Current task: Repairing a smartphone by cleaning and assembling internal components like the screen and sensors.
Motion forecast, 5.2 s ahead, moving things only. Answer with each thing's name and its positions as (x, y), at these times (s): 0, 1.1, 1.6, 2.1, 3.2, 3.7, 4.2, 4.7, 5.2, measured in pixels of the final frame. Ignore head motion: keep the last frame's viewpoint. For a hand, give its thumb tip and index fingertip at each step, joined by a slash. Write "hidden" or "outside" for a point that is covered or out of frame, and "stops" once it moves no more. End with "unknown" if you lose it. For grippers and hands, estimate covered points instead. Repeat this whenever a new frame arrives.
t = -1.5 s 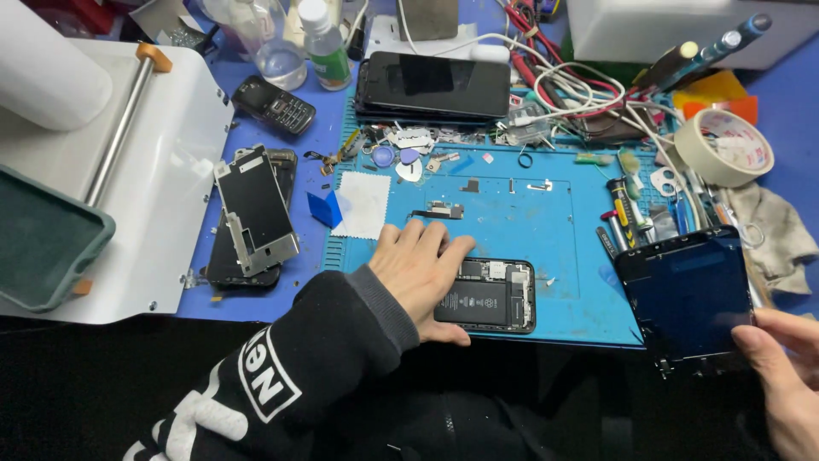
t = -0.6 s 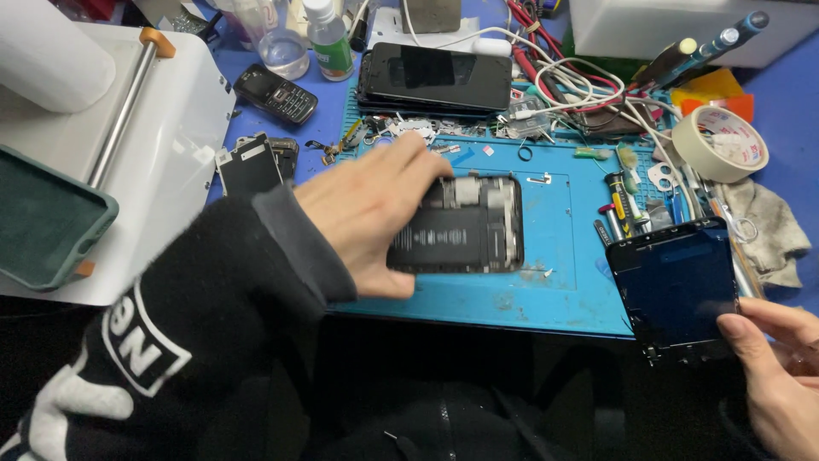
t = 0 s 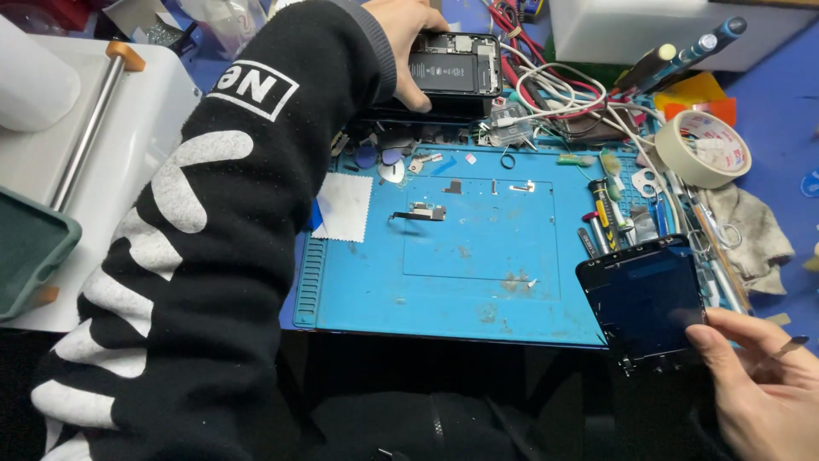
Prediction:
opened phone body with battery: (442, 67) (433, 88) (436, 86) (359, 155) stops
phone screen with blue backing: (644, 305) (638, 307) (627, 301) (574, 274) (464, 341) (454, 329) (455, 321) (457, 316) (515, 337)
thin metal scalpel: (781, 353) (769, 351) (763, 342) (713, 307) hidden hidden hidden (623, 277) (623, 277)
left hand: (418, 106)/(435, 28) (413, 132)/(428, 52) (416, 128)/(423, 47) (443, 261)/(478, 166) (442, 321)/(425, 261) (430, 312)/(416, 260) (428, 310)/(412, 254) (429, 310)/(407, 248) (401, 314)/(381, 253)
right hand: (699, 331)/(705, 322) (694, 329)/(702, 318) (686, 325)/(691, 307) (629, 305)/(630, 272) (661, 319)/(652, 305) unknown

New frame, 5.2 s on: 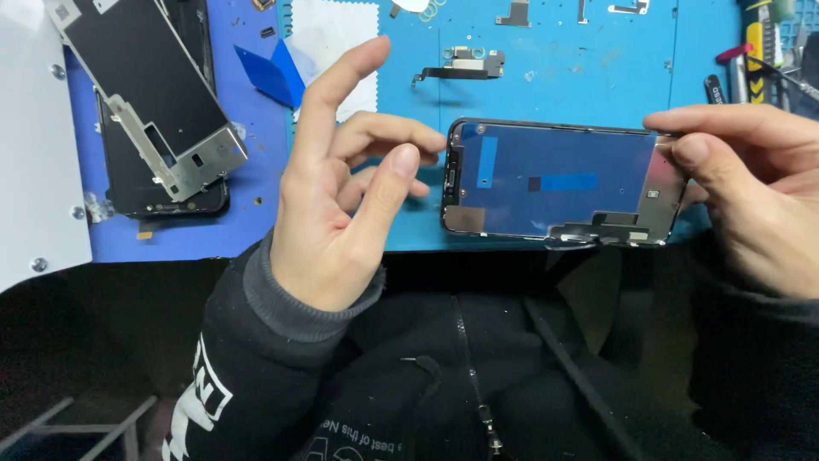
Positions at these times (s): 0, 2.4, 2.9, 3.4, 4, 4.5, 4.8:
phone screen with blue backing: (563, 183) outside hidden outside outside (560, 309) (521, 328)
right hand: (686, 134)/(663, 119) outside unknown

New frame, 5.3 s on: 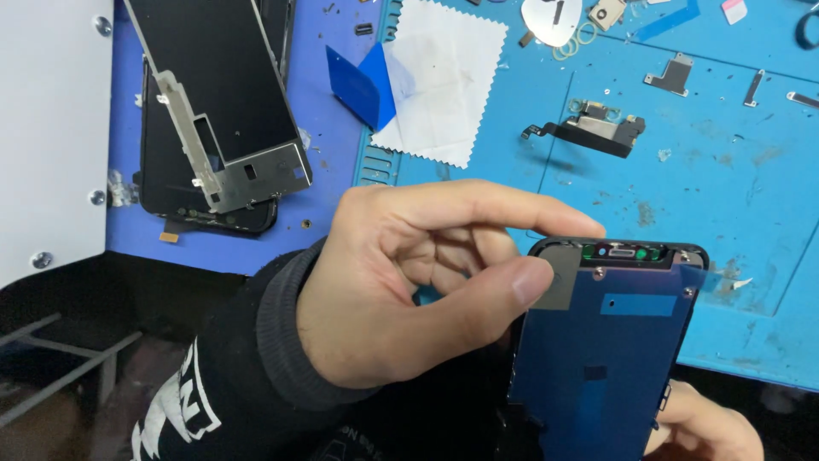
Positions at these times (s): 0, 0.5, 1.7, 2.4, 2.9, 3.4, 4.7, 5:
phone screen with blue backing: (599, 365) (605, 365) (686, 407) (696, 423) (668, 414) (675, 407) (667, 388) (665, 388)
green and white toothbrush: hidden hidden outside outside outside outside (793, 286) (752, 288)
left hand: (531, 279)/(576, 230) (587, 328)/(613, 269) (714, 353)/(740, 289) (736, 368)/(761, 309) (700, 342)/(727, 289) (703, 345)/(744, 285) (691, 331)/(728, 266) (698, 331)/(735, 262)
right hand: (704, 458)/(692, 404) outside/(623, 395) outside outside unknown

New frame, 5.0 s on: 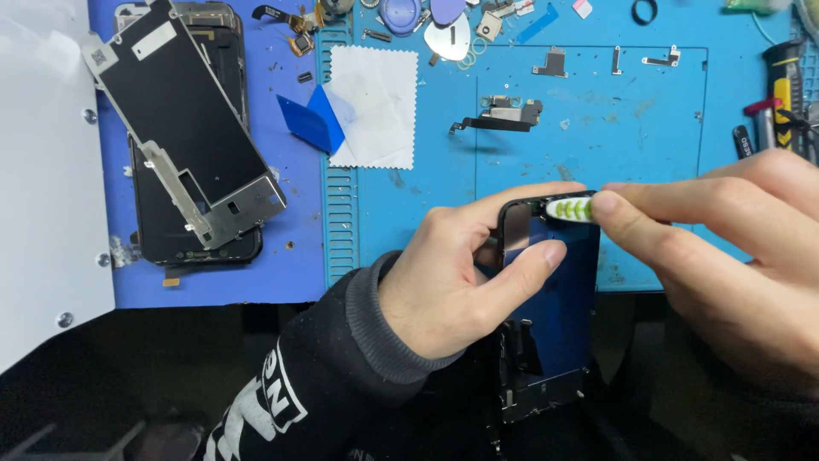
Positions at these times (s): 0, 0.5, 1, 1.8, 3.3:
phone screen with blue backing: (548, 307) (551, 312) (548, 309) (549, 312) (567, 320)
green and white toothbrush: (596, 209) (731, 177) (730, 200) hidden outside
left hand: (559, 255)/(582, 190) (555, 255)/(583, 202) (549, 246)/(582, 193) (547, 252)/(583, 202) (575, 284)/(602, 234)
right hand: (656, 225)/(602, 198) (741, 176)/(725, 188) (732, 214)/(722, 228) unknown

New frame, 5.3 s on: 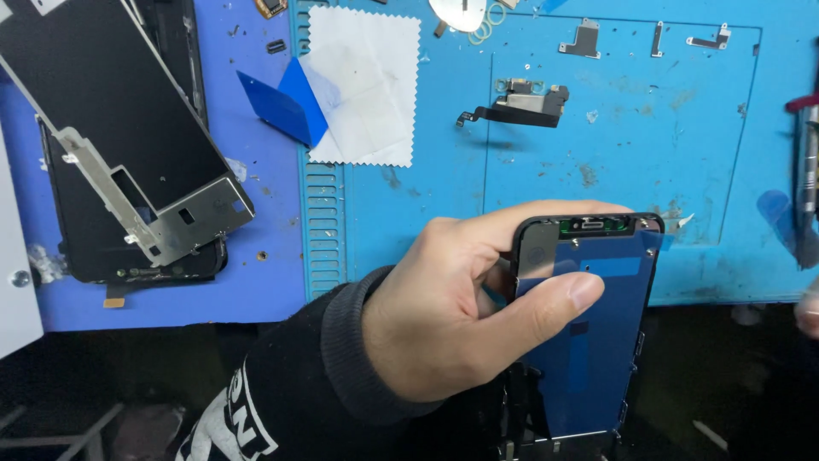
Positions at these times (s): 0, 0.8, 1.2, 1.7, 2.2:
phone screen with blue backing: (578, 343) (576, 339) (571, 332) stops
black curved tweezers: hidden (712, 267) (689, 271) stops
left hand: (584, 286)/(617, 221) (586, 292)/(615, 215) (579, 288)/(608, 205) stops

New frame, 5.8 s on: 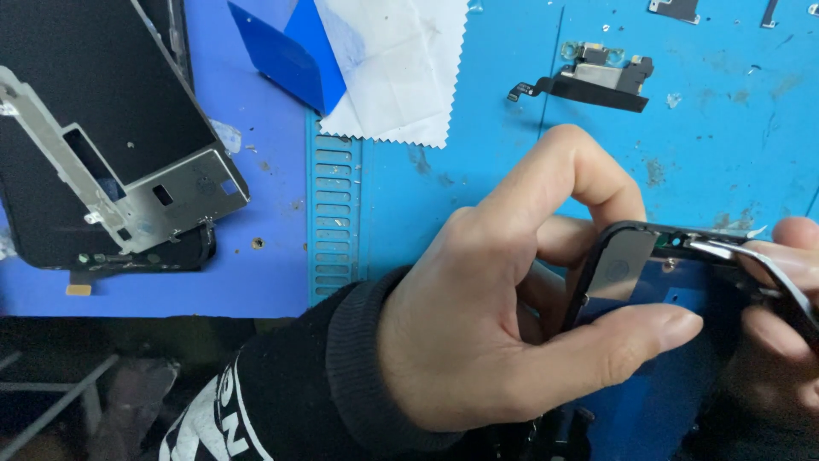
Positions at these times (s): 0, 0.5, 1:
phone screen with blue backing: (653, 359) (666, 364) (626, 420)
left hand: (671, 332)/(617, 241) (680, 334)/(621, 253) (689, 348)/(687, 264)

